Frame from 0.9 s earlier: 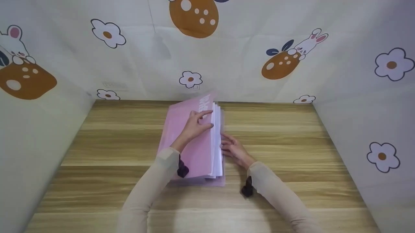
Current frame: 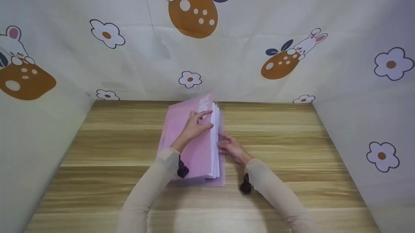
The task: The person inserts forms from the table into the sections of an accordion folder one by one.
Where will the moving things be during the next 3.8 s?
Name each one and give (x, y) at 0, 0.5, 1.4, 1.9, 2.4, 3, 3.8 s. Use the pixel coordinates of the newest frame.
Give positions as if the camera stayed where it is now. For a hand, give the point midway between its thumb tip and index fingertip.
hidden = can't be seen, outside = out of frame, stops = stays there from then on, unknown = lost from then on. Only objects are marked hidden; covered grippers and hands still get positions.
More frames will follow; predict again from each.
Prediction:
left hand: (210, 120) (210, 120) (210, 120) (210, 120) (213, 123) (215, 128) (214, 137)
right hand: (216, 142) (215, 150) (215, 149) (219, 145) (235, 138) (251, 131) (271, 127)

